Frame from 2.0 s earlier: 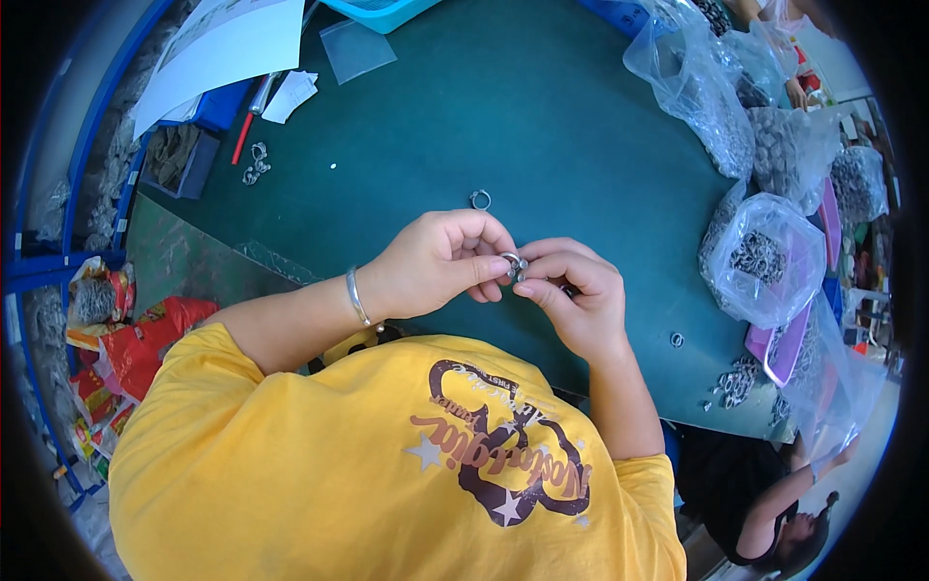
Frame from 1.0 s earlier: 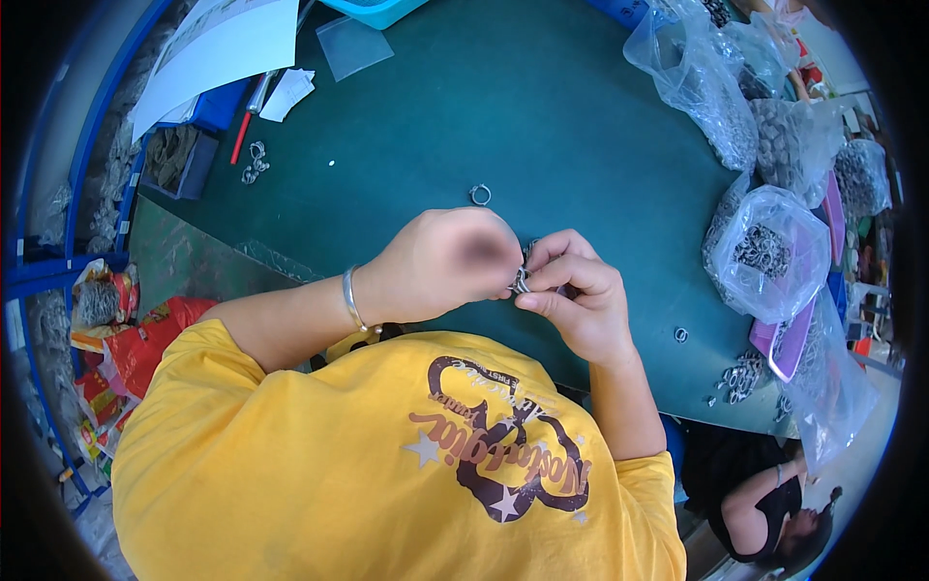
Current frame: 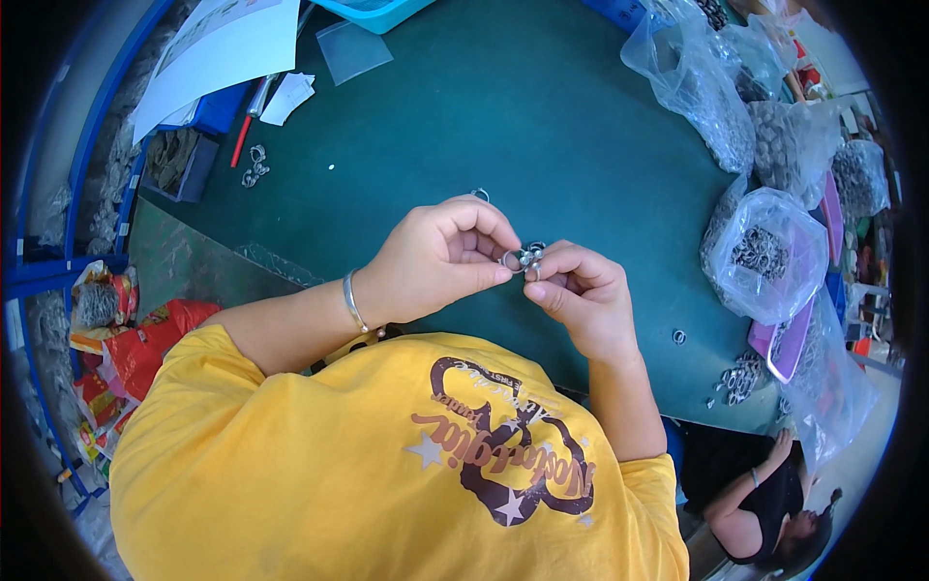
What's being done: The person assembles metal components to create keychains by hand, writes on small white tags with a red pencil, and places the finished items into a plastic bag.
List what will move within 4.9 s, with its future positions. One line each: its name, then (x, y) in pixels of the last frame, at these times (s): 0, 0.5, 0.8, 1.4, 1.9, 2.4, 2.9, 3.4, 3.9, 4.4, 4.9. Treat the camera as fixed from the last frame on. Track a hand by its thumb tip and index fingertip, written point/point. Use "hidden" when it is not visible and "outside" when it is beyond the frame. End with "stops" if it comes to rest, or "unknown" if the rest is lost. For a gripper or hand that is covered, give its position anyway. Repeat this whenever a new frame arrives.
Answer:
silver metal ring: (512, 261) (505, 294) hidden hidden hidden hidden hidden hidden hidden hidden hidden
silver metal ring: (531, 260) (511, 293) hidden hidden hidden hidden hidden hidden hidden hidden hidden
left hand: (506, 279)/(520, 251) (500, 297)/(500, 295) (513, 285)/(509, 291) (542, 305)/(507, 300) (540, 342)/(506, 331) (555, 368)/(510, 354) (573, 322)/(528, 325) (589, 317)/(540, 322) (573, 370)/(535, 362) (577, 323)/(556, 342) (520, 350)/(476, 362)
right hand: (527, 288)/(532, 274) (506, 308)/(517, 299) (512, 302)/(517, 297) (503, 313)/(522, 305) (513, 350)/(535, 335) (535, 379)/(540, 371) (545, 341)/(547, 327) (552, 325)/(566, 324) (542, 377)/(563, 367) (561, 339)/(580, 338) (502, 387)/(526, 387)

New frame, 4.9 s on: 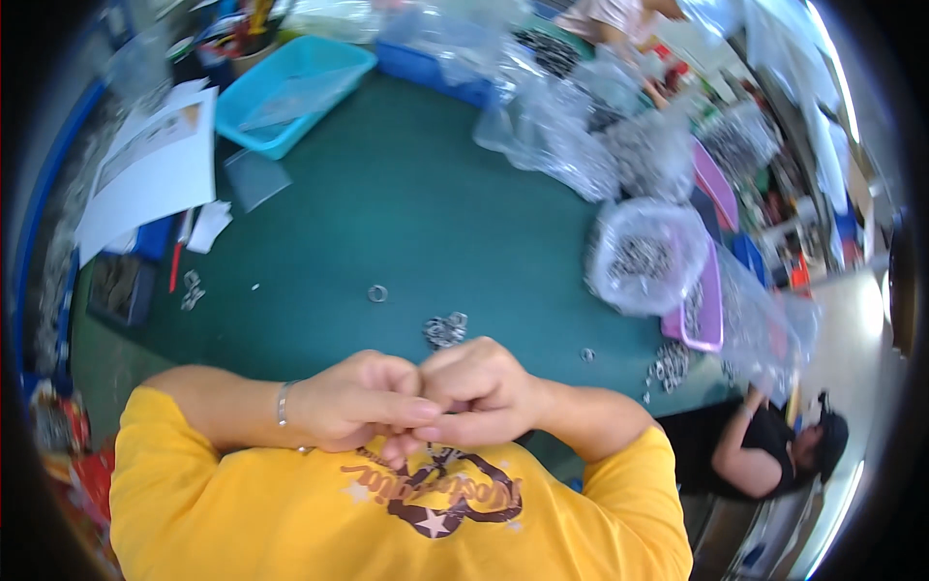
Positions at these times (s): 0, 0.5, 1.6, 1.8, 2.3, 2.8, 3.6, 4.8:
silver metal ring: hidden (395, 391) (448, 334) (451, 334) (447, 336) (443, 337) (377, 318) (388, 294)
silver metal ring: hidden hidden (453, 329) (454, 343) hidden hidden (412, 299) (428, 295)
left hand: (428, 400)/(401, 417) (395, 368)/(383, 387) (435, 328)/(439, 330) (436, 329)/(443, 327) (429, 329)/(428, 322) (434, 342)/(430, 334) (375, 329)/(372, 324) (383, 292)/(382, 283)
right hand: (425, 430)/(445, 427) (419, 417)/(428, 408) (452, 325)/(453, 316) (454, 324)/(450, 316) (455, 334)/(463, 319) (448, 343)/(460, 339) (421, 295)/(421, 291) (431, 300)/(428, 290)

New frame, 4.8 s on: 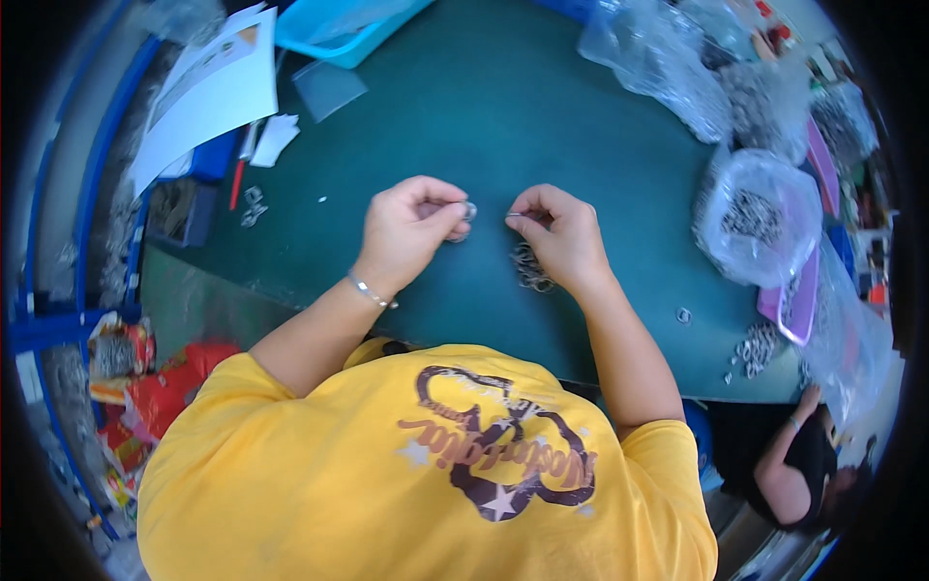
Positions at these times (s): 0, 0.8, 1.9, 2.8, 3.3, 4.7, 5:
red pencil: (237, 183) (237, 183) (237, 183) (237, 183) (247, 168) (333, 123) (353, 123)
small folded white tag: hidden hidden hidden hidden (266, 140) (306, 122) (312, 122)
bunch of metal rings: (531, 266) (531, 266) (538, 269) (493, 247) hidden hidden hidden
silver metal ring: (467, 211) (448, 232) (448, 232) hidden hidden hidden hidden
silver metal ring: (514, 215) (644, 314) stops
left hand: (461, 208)/(460, 198) (624, 302)/(634, 295) (511, 258)/(523, 244) (319, 256)/(320, 247) (248, 203)/(240, 193) (285, 168)/(283, 172) (276, 164)/(275, 164)
right hand: (517, 221)/(513, 210) (684, 319)/(686, 300) (537, 274)/(543, 246) (494, 248)/(493, 227) (325, 180)/(309, 177) (329, 122)/(316, 120) (351, 118)/(339, 116)

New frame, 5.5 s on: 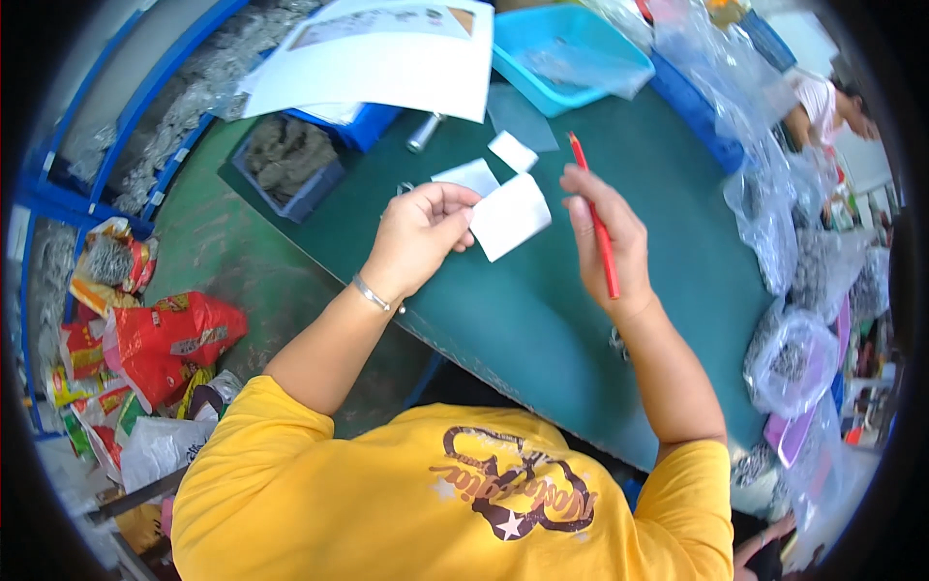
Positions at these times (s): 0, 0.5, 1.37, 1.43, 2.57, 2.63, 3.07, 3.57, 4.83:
red pencil: (595, 216) (600, 354) (603, 361) (603, 363) (605, 370) (606, 369) (611, 368) (610, 370) (613, 377)
white paper tag with printed grid: (509, 216) (544, 322) (543, 326) (543, 327) (544, 326) (544, 326) (544, 326) hidden (543, 327)
left hand: (470, 214)/(479, 204) (516, 316)/(528, 309) (521, 328)/(530, 318) (521, 328)/(530, 318) unknown
right hand: (575, 202)/(575, 176) (580, 323)/(587, 313) (563, 330)/(577, 338) (562, 330)/(576, 340) (565, 335)/(577, 346) (564, 335)/(577, 345) (571, 334)/(583, 347) stops

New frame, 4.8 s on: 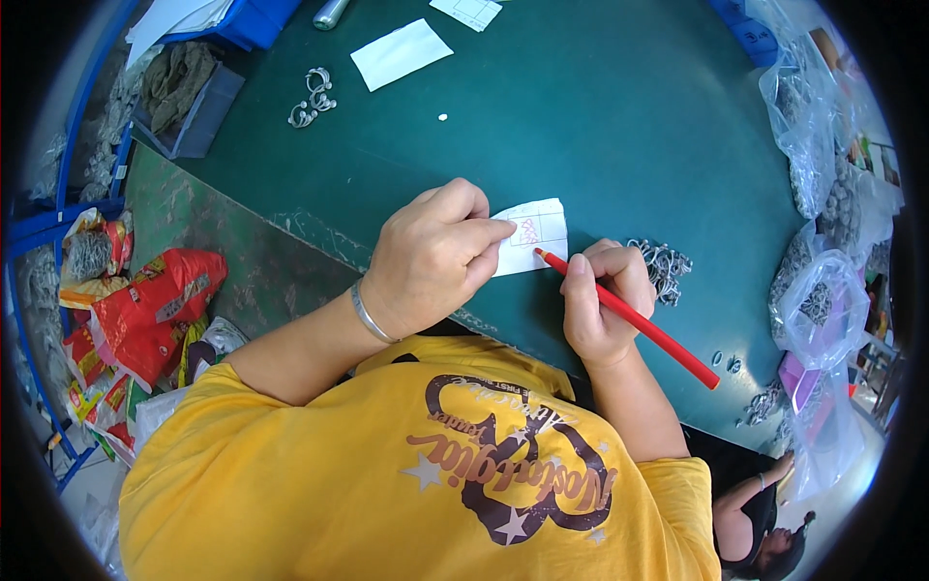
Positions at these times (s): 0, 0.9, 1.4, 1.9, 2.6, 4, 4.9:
red pencil: (626, 314) (621, 310) (627, 311) (626, 311) (615, 307) (618, 292) (631, 309)
left hand: (494, 236)/(505, 225) (493, 241)/(505, 226) (488, 238)/(504, 225) (488, 238)/(504, 225) (491, 238)/(504, 225) (486, 226)/(496, 204) (483, 267)/(490, 262)
right hand: (571, 254)/(587, 274) (565, 253)/(583, 271) (567, 253)/(586, 275) (570, 253)/(586, 274) (555, 253)/(575, 269) (590, 232)/(590, 225) (567, 247)/(587, 255)

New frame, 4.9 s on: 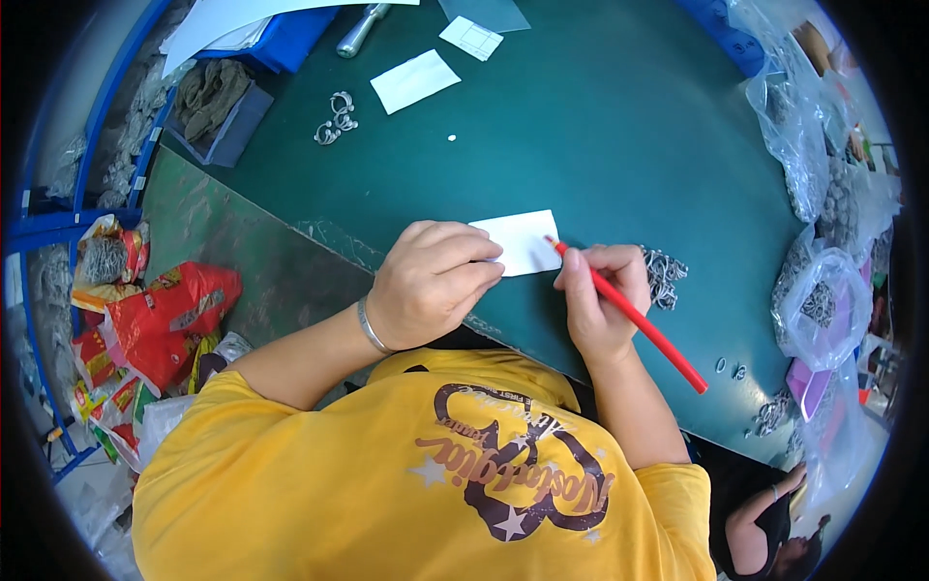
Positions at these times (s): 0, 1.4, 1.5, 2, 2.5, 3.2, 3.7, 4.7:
red pencil: (627, 309) (603, 301) (611, 301) (613, 303) (608, 303) (589, 314) (346, 26) (353, 85)
white paper tag with printed grid: (515, 244) (514, 243) (518, 245) (522, 249) (520, 246) (518, 243) (609, 75) (686, 32)
bunch of metal rings: (663, 277) (663, 277) (663, 277) (663, 277) (663, 277) (663, 277) (663, 277) (698, 296)
small cluster of silver clamps: (335, 119) (335, 119) (335, 119) (344, 125) (358, 131) stops
left hand: (489, 275)/(495, 269) (494, 280)/(499, 268) (496, 284)/(500, 270) (357, 146)/(344, 121) (490, 300)/(490, 264) (485, 281)/(490, 261) (344, 51)/(346, 42) (442, 214)/(463, 213)
right hand: (565, 254)/(584, 261) (544, 255)/(560, 270) (554, 255)/(568, 269) (567, 256)/(577, 266) (548, 257)/(572, 275) (524, 273)/(549, 277) (689, 224)/(680, 185) (709, 263)/(703, 249)

